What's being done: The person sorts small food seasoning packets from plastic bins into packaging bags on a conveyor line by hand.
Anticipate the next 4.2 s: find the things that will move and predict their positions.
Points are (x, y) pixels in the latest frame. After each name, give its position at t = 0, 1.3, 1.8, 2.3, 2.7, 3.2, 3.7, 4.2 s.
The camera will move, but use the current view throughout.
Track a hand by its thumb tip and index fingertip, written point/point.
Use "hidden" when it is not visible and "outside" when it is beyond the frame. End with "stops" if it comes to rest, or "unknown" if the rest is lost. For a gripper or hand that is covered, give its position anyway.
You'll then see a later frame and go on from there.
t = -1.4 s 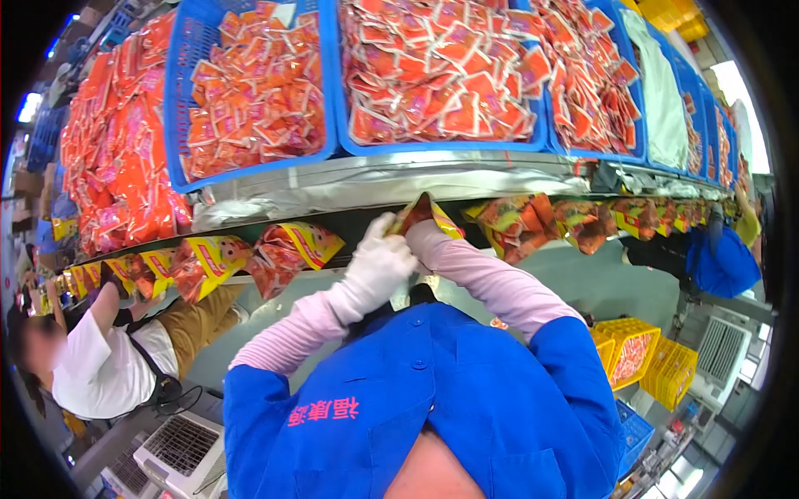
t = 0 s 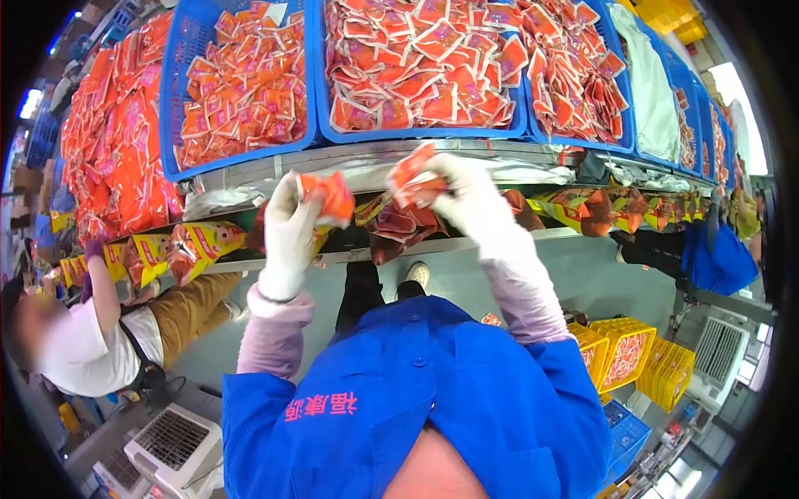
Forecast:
orange seasoning packet: hidden hidden hidden (280, 125) (319, 156) hidden hidden hidden
red white-edged packet: hidden hidden hidden hidden (413, 91) (377, 165) hidden hidden
yellow and clear packaging bag: hidden hidden hidden (428, 218) (428, 218) (394, 228) (228, 242) hidden
left hand: (321, 186)/(323, 184) (389, 239)/(389, 215) (328, 219)/(324, 209) (272, 134)/(268, 127) (308, 166)/(315, 153) (381, 249)/(376, 230) (340, 249)/(340, 250) (272, 117)/(269, 105)
right hand: (425, 196)/(417, 171) (414, 210)/(388, 188) (349, 232)/(352, 230) (413, 94)/(415, 89) (410, 100)/(420, 71) (393, 163)/(383, 149) (338, 237)/(340, 234) (354, 125)/(354, 104)

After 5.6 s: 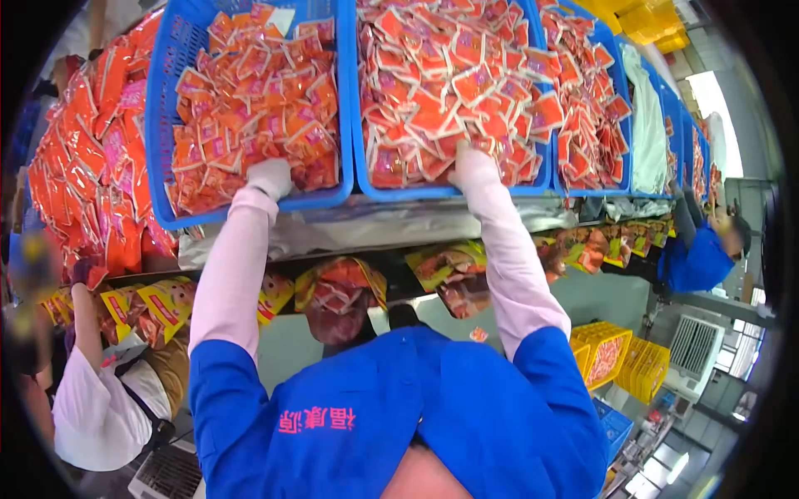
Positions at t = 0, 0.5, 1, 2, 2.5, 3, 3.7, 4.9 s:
yellow and clear packaging bag: (452, 277) (453, 292) (276, 343) (276, 343) (276, 343) hidden hidden hidden
yellow and clear packaging bag: hidden hidden hidden hidden hidden (518, 276) (518, 276) (417, 308)
left hand: (288, 184)/(278, 177) (435, 321)/(437, 308) (386, 325)/(386, 320) (397, 326)/(387, 296) (342, 298)/(338, 301) (310, 150)/(313, 137) (368, 291)/(364, 286) (399, 318)/(388, 288)
right hand: (450, 169)/(458, 153) (476, 218)/(476, 211) (366, 286)/(367, 286) (436, 273)/(430, 265) (353, 294)/(351, 281) (428, 280)/(424, 279) (426, 277)/(428, 267) (405, 305)/(394, 292)

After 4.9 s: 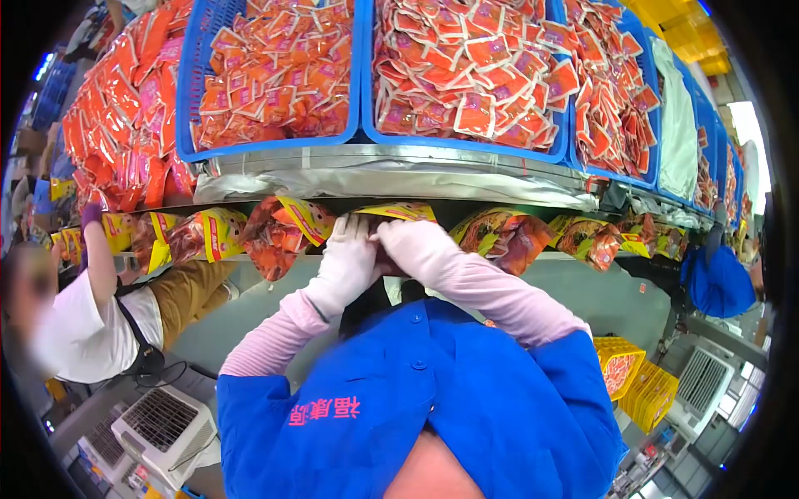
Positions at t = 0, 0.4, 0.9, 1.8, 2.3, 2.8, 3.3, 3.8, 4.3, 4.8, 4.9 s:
orange seasoning packet: hidden hidden (319, 103) (314, 209) (446, 221) hidden hidden hidden hidden hidden hidden
yellow and clear packaging bag: (393, 237) (333, 205) (243, 203) (243, 203) (243, 203) hidden hidden hidden hidden hidden hidden
left hand: (386, 263)/(379, 229) (331, 195)/(329, 193) (317, 114)/(315, 101) (320, 220)/(314, 212) (433, 235)/(444, 219) (415, 263)/(413, 264) (306, 59)/(292, 46) (302, 108)/(306, 104) (415, 255)/(409, 230) (337, 92)/(331, 85) (336, 91)/(329, 87)
right hand: (393, 249)/(385, 235) (374, 213)/(376, 210) (460, 118)/(468, 108) (372, 250)/(379, 246) (485, 112)/(486, 105) (415, 251)/(417, 246) (449, 55)/(465, 31) (454, 92)/(452, 75) (436, 232)/(435, 225) (433, 124)/(427, 105) (446, 106)/(442, 85)

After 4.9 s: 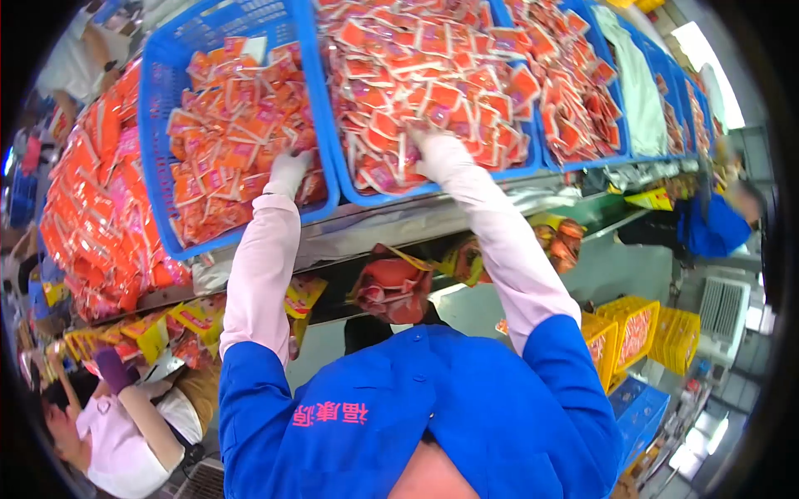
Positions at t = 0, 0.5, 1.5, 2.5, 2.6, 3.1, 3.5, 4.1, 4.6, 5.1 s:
left hand: (304, 154)/(296, 150) (458, 274)/(464, 263) (310, 185)/(315, 178) (347, 259)/(341, 251) (300, 181)/(290, 157) (293, 106)/(285, 100) (381, 21)/(363, 6) (423, 104)/(412, 67) (298, 152)/(290, 127) (290, 124)/(294, 116)
right hand: (419, 151)/(410, 129) (507, 262)/(495, 242) (467, 138)/(467, 134) (444, 219)/(442, 203) (432, 171)/(433, 154) (456, 44)/(457, 33) (414, 10)/(426, 5) (458, 72)/(457, 60) (405, 125)/(425, 130) (532, 147)/(523, 141)

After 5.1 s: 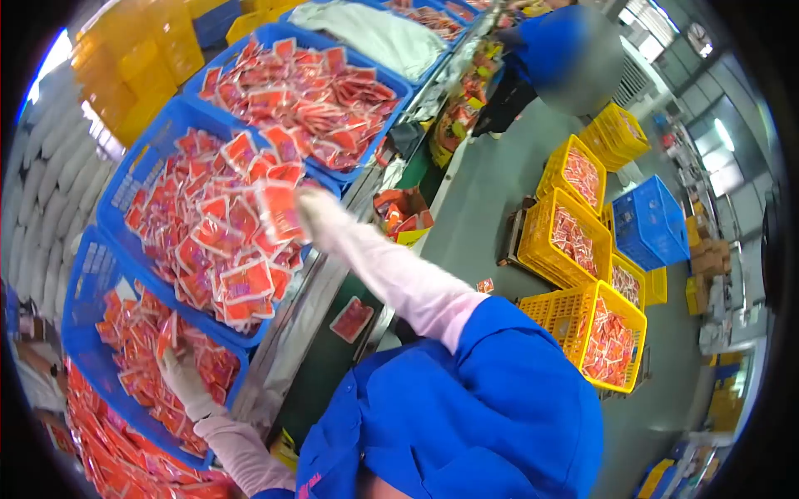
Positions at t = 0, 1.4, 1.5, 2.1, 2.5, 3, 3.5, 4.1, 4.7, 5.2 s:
red white-edged packet: (351, 319) (317, 380) (322, 380) (261, 431) (315, 287) hidden hidden hidden hidden hidden
red white-edged packet: hidden hidden hidden hidden hidden hidden hidden (235, 280) (355, 212) hidden
yellow and clear packaging bag: (403, 215) (337, 329) (302, 388) (302, 388) (302, 388) (302, 388) (302, 388) (302, 388) (302, 388) hidden
yellow and clear packaging bag: hidden hidden hidden hidden (398, 224) (391, 253) (330, 336) (300, 384) stops
yellow and clear packaging bag: hidden hidden hidden hidden hidden hidden hidden hidden (362, 264) (344, 300)
left hand: (172, 341)/(170, 332) (323, 384)/(310, 379) (314, 376)/(308, 375) (268, 427)/(256, 424) (342, 306)/(318, 293) (406, 278)/(403, 273) (351, 361)/(352, 363) (180, 345)/(174, 345) (404, 273)/(396, 256) (377, 331)/(374, 330)
right hand: (296, 202)/(289, 206) (321, 323)/(313, 320) (264, 337)/(260, 336) (191, 382)/(188, 377) (337, 310)/(313, 292) (403, 258)/(399, 256) (350, 337)/(351, 333) (245, 292)/(239, 276) (363, 204)/(362, 206) (372, 318)/(375, 313)

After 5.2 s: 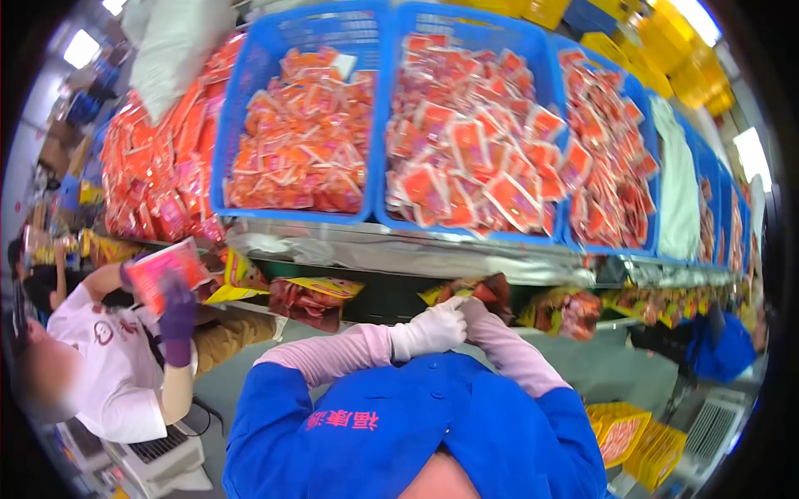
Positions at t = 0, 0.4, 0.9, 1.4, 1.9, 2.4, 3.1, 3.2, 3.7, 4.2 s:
red seasoning packets: hidden hidden (406, 180) (522, 307) hidden hidden hidden hidden hidden hidden
red seasoning packets: hidden hidden hidden hidden hidden hidden (568, 315) (521, 301) hidden hidden
yellow and clear packaging bag: (472, 296) (395, 300) (395, 300) (395, 300) hidden hidden hidden hidden hidden hidden
yellow and clear packaging bag: hidden hidden hidden hidden hidden (552, 296) (557, 310) (544, 309) (293, 278) (293, 278)
yellow and clear packaging bag: hidden hidden hidden hidden hidden hidden (618, 314) (618, 314) (465, 294) (409, 286)
left hand: (453, 338)/(452, 334) (327, 148)/(318, 137) (395, 204)/(397, 187) (480, 343)/(493, 330) (419, 304)/(417, 295) (334, 176)/(334, 179) (527, 339)/(537, 323) (511, 327)/(509, 322) (468, 321)/(467, 320) (320, 166)/(318, 166)
right hand: (458, 325)/(461, 324) (405, 211)/(422, 180) (412, 197)/(410, 175) (529, 321)/(529, 303) (430, 316)/(431, 295) (421, 190)/(430, 155) (574, 319)/(578, 299) (527, 316)/(527, 307) (476, 308)/(481, 304) (447, 194)/(459, 182)

